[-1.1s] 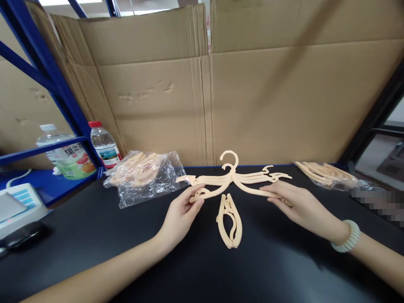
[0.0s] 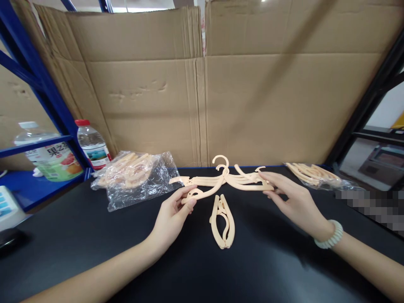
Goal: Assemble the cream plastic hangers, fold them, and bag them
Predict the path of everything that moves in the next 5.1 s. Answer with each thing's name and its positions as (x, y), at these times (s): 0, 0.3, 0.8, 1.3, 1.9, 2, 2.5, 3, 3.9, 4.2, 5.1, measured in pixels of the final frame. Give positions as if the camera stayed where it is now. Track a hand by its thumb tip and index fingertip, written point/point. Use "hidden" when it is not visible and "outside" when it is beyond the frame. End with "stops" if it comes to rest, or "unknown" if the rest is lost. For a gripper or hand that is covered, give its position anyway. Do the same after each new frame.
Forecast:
cream folding hanger: (222, 222) (222, 222) (222, 222) (222, 222) (222, 222) (222, 222) (222, 222) (222, 222) (219, 216) (217, 214) (214, 212)
cream folding hanger: (225, 178) (226, 182) (235, 228) (227, 225) (228, 222) (228, 222) (227, 222) (229, 225) (241, 215) (240, 217) (237, 216)
left hand: (197, 198)/(197, 187) (198, 197)/(197, 186) (212, 203)/(209, 188) (215, 207)/(207, 199) (220, 215)/(219, 209) (221, 216)/(220, 210) (217, 210)/(217, 205) (219, 217)/(218, 208) (225, 271)/(234, 226) (223, 270)/(230, 223) (223, 269)/(231, 227)
right hand: (267, 189)/(258, 175) (265, 188)/(259, 179) (257, 196)/(260, 189) (250, 237)/(229, 219) (251, 249)/(229, 216) (252, 257)/(227, 219) (256, 263)/(231, 221) (257, 262)/(229, 236) (251, 238)/(237, 218) (248, 241)/(235, 215) (248, 243)/(235, 223)

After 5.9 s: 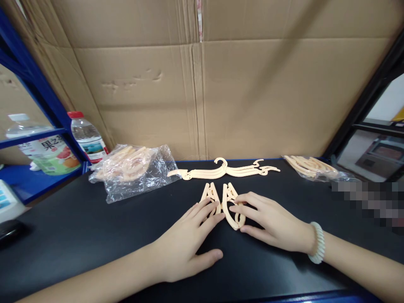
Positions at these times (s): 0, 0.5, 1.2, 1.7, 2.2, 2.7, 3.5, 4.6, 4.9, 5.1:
clear plastic bag of cream hangers: (133, 170) (133, 170) (133, 170) (133, 170) (121, 160) (128, 168) (131, 171) stops
left hand: (219, 256)/(228, 217) (219, 246)/(227, 214) (198, 197)/(201, 193) (181, 189)/(174, 174) (157, 169)/(148, 158) (169, 180)/(171, 164) (188, 196)/(198, 194) (197, 200)/(202, 183) (195, 192)/(199, 183) (196, 194)/(200, 184)
right hand: (242, 227)/(230, 213) (243, 225)/(230, 206) (261, 178)/(255, 170) (259, 181)/(252, 174) (260, 181)/(252, 174) (260, 181)/(253, 173) (257, 181)/(255, 182) (260, 187)/(250, 181) (264, 183)/(254, 179) (273, 179)/(262, 179)

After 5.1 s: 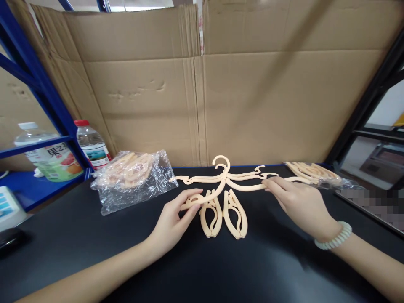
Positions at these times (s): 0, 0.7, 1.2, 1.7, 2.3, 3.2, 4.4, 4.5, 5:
cream folding hanger: (211, 215) (211, 215) (211, 215) (211, 215) (211, 215) (211, 215) (206, 209) (205, 207) (203, 204)
cream folding hanger: (235, 215) (235, 215) (235, 215) hidden hidden hidden (228, 210) (227, 208) (224, 205)
cream folding hanger: (225, 179) (224, 177) (233, 226) (229, 222) (231, 226) (230, 234) (251, 210) (248, 209) (245, 206)
left hand: (197, 202)/(201, 192) (197, 200)/(198, 190) (214, 211)/(211, 206) (220, 219)/(217, 213) (225, 225)/(227, 220) (220, 220)/(217, 217) (224, 276)/(236, 230) (222, 270)/(233, 228) (219, 262)/(229, 224)
right hand: (275, 187)/(264, 187) (263, 187)/(257, 176) (255, 194)/(256, 186) (244, 241)/(224, 222) (248, 263)/(223, 228) (257, 280)/(227, 242) (257, 232)/(242, 205) (255, 230)/(241, 204) (251, 227)/(241, 196)

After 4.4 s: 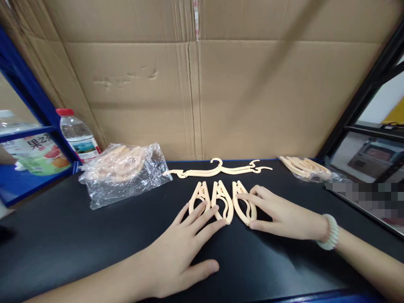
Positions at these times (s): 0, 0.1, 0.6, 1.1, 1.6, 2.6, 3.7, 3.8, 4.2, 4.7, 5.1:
cream folding hanger: (244, 203) (242, 202) (239, 199) (234, 199) (238, 197) stops
cream folding hanger: (220, 168) (220, 168) (220, 168) (220, 168) (220, 168) (220, 168) (227, 156) (232, 152) (226, 157) (217, 167) (220, 171)
clear plastic bag of cream hangers: (125, 172) (125, 172) (125, 172) (125, 172) (116, 170) (123, 170) stops
left hand: (217, 267)/(229, 223) (215, 261)/(226, 221) (211, 253)/(223, 217) (182, 198)/(190, 185) (155, 181)/(162, 170) (179, 189)/(190, 179) (179, 190)/(190, 183) (179, 190)/(189, 182) (178, 181)/(174, 172) (187, 191)/(190, 177) (187, 190)/(191, 183)
right hand: (250, 224)/(236, 198) (248, 222)/(235, 198) (245, 219)/(235, 189) (244, 221)/(235, 188) (243, 215)/(234, 187) (260, 175)/(250, 169) (257, 170)/(258, 175) (260, 169)/(262, 174) (260, 177)/(261, 180) (256, 183)/(253, 183) (262, 182)/(254, 178)

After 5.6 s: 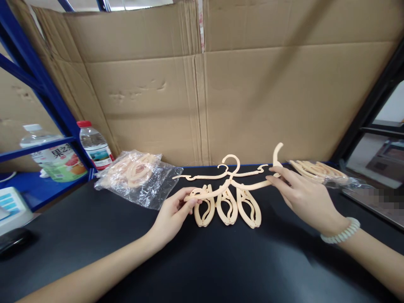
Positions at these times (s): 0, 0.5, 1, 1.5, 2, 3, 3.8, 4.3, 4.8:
cream folding hanger: (204, 207) (204, 207) (204, 207) (204, 207) (204, 207) (204, 207) (203, 202) (198, 202) (197, 202)
cream folding hanger: (227, 206) (227, 206) (227, 206) (227, 206) (227, 206) hidden (224, 204) (219, 202) (218, 200)
cream folding hanger: (249, 207) (249, 207) (249, 207) (249, 207) (249, 207) (249, 207) (249, 207) (249, 207) (239, 203)
cream folding hanger: (230, 179) (227, 174) (232, 199) (231, 226) (228, 220) (236, 226) (266, 203) (261, 204) (257, 200)
left hand: (198, 197)/(202, 193) (199, 195)/(202, 194) (197, 190)/(196, 186) (218, 209)/(217, 189) (221, 214)/(221, 202) (223, 223)/(222, 208) (225, 260)/(236, 226) (225, 259)/(233, 226) (220, 247)/(225, 211)
right hand: (285, 183)/(270, 178) (271, 187)/(263, 181) (268, 186)/(261, 179) (249, 226)/(245, 226) (251, 248)/(228, 217) (257, 256)/(233, 223) (266, 218)/(260, 203) (260, 216)/(255, 203) (251, 244)/(235, 208)

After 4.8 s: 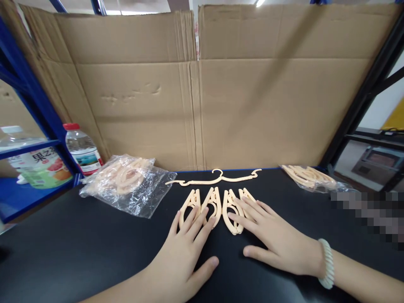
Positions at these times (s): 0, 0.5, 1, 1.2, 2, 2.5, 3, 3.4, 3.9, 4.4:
cream folding hanger: (221, 178) (221, 178) (221, 178) (221, 178) (226, 168) (234, 156) (218, 185) stops
left hand: (214, 258)/(219, 219) (211, 254)/(219, 218) (187, 202)/(192, 200) (184, 200)/(187, 199) (184, 202)/(186, 201) (181, 197)/(177, 184) (193, 209)/(189, 185) (191, 205)/(192, 195) (194, 207)/(194, 196) (194, 207)/(193, 195)
right hand: (245, 254)/(229, 216) (239, 238)/(227, 207) (257, 179)/(249, 175) (252, 182)/(245, 175) (253, 179)/(254, 182) (269, 177)/(264, 173) (258, 201)/(249, 197) (263, 199)/(257, 193) (271, 194)/(259, 189) (261, 199)/(256, 189)

